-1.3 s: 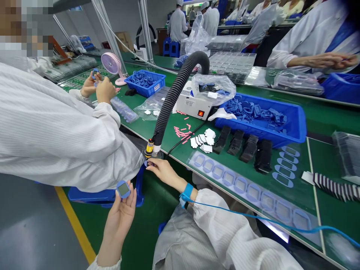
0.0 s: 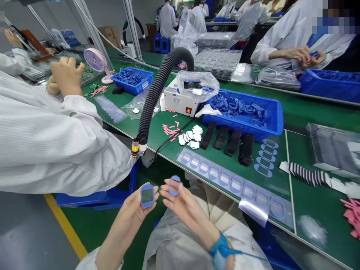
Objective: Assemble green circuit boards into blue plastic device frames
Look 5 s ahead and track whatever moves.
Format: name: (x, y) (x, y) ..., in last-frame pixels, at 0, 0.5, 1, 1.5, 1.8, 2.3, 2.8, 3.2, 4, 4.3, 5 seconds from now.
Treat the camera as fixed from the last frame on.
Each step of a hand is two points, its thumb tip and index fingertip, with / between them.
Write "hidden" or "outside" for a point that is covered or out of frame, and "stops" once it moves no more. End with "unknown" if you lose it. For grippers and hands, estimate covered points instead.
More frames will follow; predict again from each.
blue device frame with LCD screen: (147, 196) (247, 218) (288, 235) (283, 230) (274, 224) (250, 206) (259, 210) (264, 214) (282, 215) (281, 220) (275, 217)
blue-rimmed clear lens cover: (174, 185) (289, 224) (354, 249) (349, 245) (342, 242) outside (280, 218) (283, 221) (289, 220) (285, 224) (277, 218)
left hand: (143, 191)/(147, 183) (233, 204)/(254, 208) (271, 221)/(293, 221) (268, 219)/(286, 215) (262, 214)/(277, 209) (241, 199)/(246, 192) (255, 214)/(255, 199) (259, 221)/(263, 205) (276, 229)/(291, 213) (269, 217)/(291, 218) (261, 210)/(276, 217)
right hand: (178, 184)/(166, 182) (308, 226)/(277, 215) outside/(325, 230) outside/(325, 227) outside/(315, 222) outside/(325, 220) (284, 226)/(274, 206) (284, 227)/(276, 208) (272, 224)/(307, 210) (279, 230)/(287, 211) (274, 227)/(292, 205)

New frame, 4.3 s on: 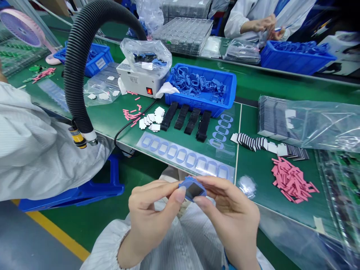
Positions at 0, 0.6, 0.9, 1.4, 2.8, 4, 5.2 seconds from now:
blue device frame with LCD screen: (192, 188) (193, 186) (192, 184) (193, 185) (195, 183) (196, 181) (202, 199)
blue-rimmed clear lens cover: (195, 191) (194, 187) (194, 186) (195, 187) (196, 183) (199, 183) hidden
left hand: (185, 187)/(198, 185) (184, 182)/(194, 185) (186, 182)/(197, 183) (186, 184)/(195, 185) (187, 170)/(194, 196) (191, 184)/(195, 173) (203, 199)/(206, 195)
right hand: (191, 197)/(197, 179) (194, 194)/(202, 173) (191, 196)/(202, 178) (190, 195)/(201, 176) (192, 198)/(206, 175) (194, 192)/(203, 173) (207, 198)/(205, 197)

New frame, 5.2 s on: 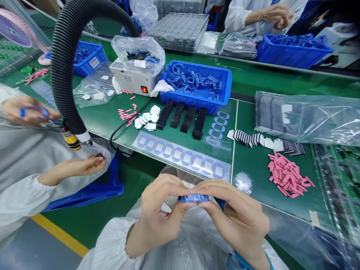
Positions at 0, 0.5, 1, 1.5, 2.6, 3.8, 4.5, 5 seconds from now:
blue device frame with LCD screen: (193, 198) (194, 192) (192, 193) (193, 183) (195, 187) (197, 185) (205, 191) (208, 200)
blue-rimmed clear lens cover: hidden hidden hidden (194, 187) (196, 189) (197, 186) (206, 197) hidden
left hand: (195, 198)/(198, 195) (181, 194)/(193, 191) (187, 194)/(190, 194) (188, 185)/(189, 186) (193, 187)/(188, 187) (192, 182)/(191, 185) (199, 202)/(198, 189) (204, 207)/(204, 190)
right hand: (200, 197)/(197, 196) (185, 196)/(197, 185) (200, 193)/(196, 191) (198, 188)/(192, 180) (202, 190)/(199, 189) (203, 188)/(203, 177) (209, 192)/(221, 181) (216, 198)/(222, 192)

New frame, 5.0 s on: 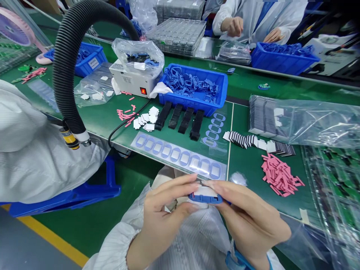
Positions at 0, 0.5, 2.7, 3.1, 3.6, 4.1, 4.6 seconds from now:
blue device frame with LCD screen: (205, 197) (205, 195) hidden (212, 205) (205, 196) (207, 195) (208, 197)
green circuit board: hidden hidden (288, 200) (228, 190) (233, 197) (213, 196) (213, 198)
left hand: (200, 203)/(201, 186) (201, 211)/(193, 177) unknown
right hand: (212, 196)/(217, 188) (207, 204)/(208, 181) (312, 194)/(303, 192) (234, 199)/(232, 187) (237, 206)/(237, 190) (224, 211)/(219, 194) (223, 212)/(218, 195)

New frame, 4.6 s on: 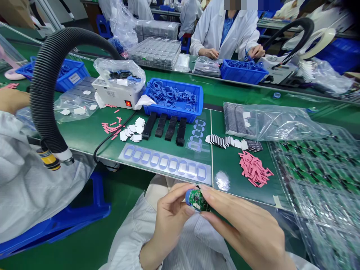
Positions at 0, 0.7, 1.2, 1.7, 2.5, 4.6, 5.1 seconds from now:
blue device frame with LCD screen: (194, 199) (195, 191) (198, 190) (203, 192) (211, 192) (238, 91) (238, 91)
green circuit board: (199, 200) (198, 195) (198, 199) (203, 199) (207, 199) hidden hidden
small dark LCD glass panel: hidden hidden hidden hidden hidden (186, 145) (210, 204)
left hand: (197, 205)/(195, 186) (198, 200)/(194, 185) (192, 193)/(194, 185) (202, 208)/(201, 183) (210, 211)/(208, 184) unknown
right hand: (208, 211)/(202, 196) (208, 206)/(204, 192) (203, 196)/(199, 190) (205, 193)/(202, 193) (213, 202)/(214, 185) (184, 140)/(188, 144) (209, 200)/(213, 200)

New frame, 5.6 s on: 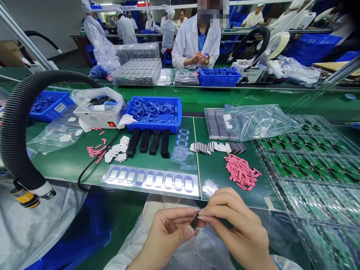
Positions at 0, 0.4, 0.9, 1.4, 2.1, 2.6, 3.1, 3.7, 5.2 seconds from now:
small dark LCD glass panel: (195, 221) (194, 220) (199, 225) (188, 206) (194, 212) (194, 230) (198, 227) (199, 228) (206, 183)
left hand: (196, 230)/(198, 212) (197, 232)/(198, 213) (199, 239)/(200, 218) (191, 210)/(187, 196) (195, 218)/(187, 195) (188, 232)/(208, 231) (202, 242)/(208, 217) (207, 244)/(207, 221) (183, 185)/(189, 180)
right hand: (207, 209)/(201, 216) (205, 211)/(201, 218) (208, 215)/(205, 221) (222, 213)/(220, 218) (197, 218)/(192, 200) (194, 245)/(199, 225) (207, 215)/(204, 222) (206, 215)/(205, 223) (209, 189)/(203, 181)

